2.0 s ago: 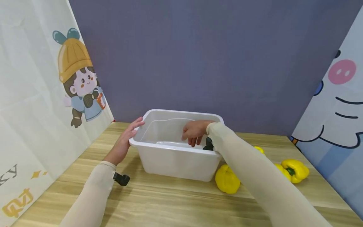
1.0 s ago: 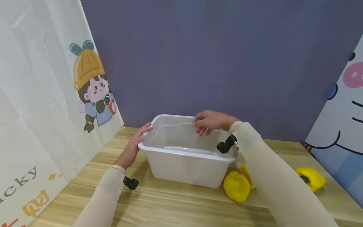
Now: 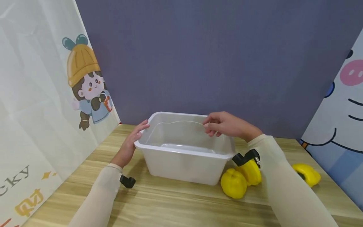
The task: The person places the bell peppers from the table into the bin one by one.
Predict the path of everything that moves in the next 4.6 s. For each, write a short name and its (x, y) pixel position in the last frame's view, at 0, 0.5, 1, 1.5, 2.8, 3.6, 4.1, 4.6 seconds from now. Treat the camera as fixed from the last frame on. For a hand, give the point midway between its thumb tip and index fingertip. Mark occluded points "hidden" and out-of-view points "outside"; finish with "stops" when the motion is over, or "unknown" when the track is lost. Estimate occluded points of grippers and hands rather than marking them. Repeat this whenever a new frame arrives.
right hand: (207, 127) (214, 131) (229, 136) (237, 142) (239, 157) (235, 163) stops

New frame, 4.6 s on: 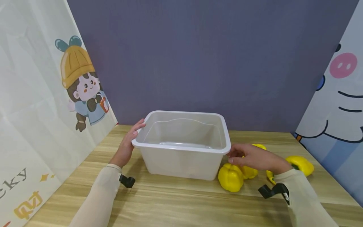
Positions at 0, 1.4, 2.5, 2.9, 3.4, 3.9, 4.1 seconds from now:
yellow bell pepper: (231, 178) (229, 181) (228, 182) (227, 182) (226, 183) (227, 184) (229, 185)
right hand: (230, 159) (225, 168) (223, 169) (222, 170) (223, 173) stops

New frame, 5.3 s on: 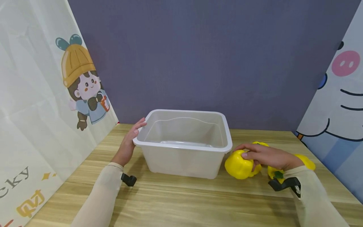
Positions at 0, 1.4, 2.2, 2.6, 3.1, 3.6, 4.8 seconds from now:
yellow bell pepper: (239, 165) (244, 156) (245, 150) (245, 149) (244, 148) (244, 148) (244, 144)
right hand: (242, 154) (249, 147) (249, 141) (248, 141) (248, 141) (249, 139) (248, 137)

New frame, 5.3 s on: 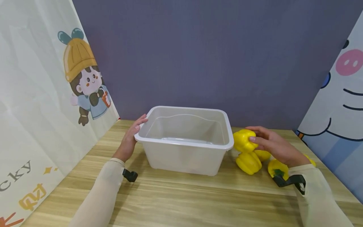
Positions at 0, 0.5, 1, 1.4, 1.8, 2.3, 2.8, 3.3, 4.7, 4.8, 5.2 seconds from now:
yellow bell pepper: (245, 141) (245, 140) (245, 137) (246, 135) (247, 132) (246, 130) (247, 129) (246, 128) (243, 123) (242, 122) (237, 116)
right hand: (250, 134) (251, 134) (253, 130) (255, 128) (256, 126) (256, 125) (257, 123) (256, 123) (250, 118) (249, 117) (245, 111)

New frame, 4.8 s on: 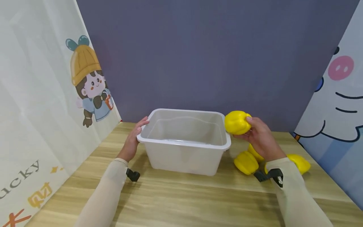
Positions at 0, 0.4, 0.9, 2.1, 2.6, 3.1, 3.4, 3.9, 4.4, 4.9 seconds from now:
yellow bell pepper: (238, 123) (233, 118) (234, 116) (219, 111) (217, 108) (214, 109) (210, 108) (210, 98) (207, 95) (198, 97)
left hand: (145, 125) (144, 124) (144, 124) (144, 124) (144, 125) (144, 124) (145, 124) (153, 119) (157, 117) (153, 119)
right hand: (244, 118) (241, 113) (241, 109) (225, 104) (222, 101) (219, 101) (216, 99) (214, 91) (210, 88) (202, 90)

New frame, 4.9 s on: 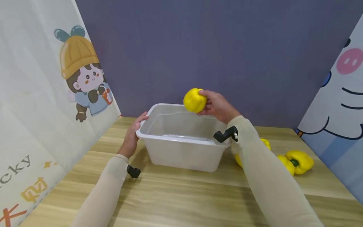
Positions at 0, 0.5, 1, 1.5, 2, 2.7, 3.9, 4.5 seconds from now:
yellow bell pepper: (195, 101) (181, 113) (180, 109) (178, 114) (172, 123) (178, 131) (178, 137) (181, 138)
left hand: (144, 120) (130, 126) (132, 124) (136, 124) (131, 126) (135, 124) (134, 124) (137, 123)
right hand: (199, 93) (186, 105) (185, 102) (179, 108) (173, 117) (177, 126) (176, 134) (178, 136)

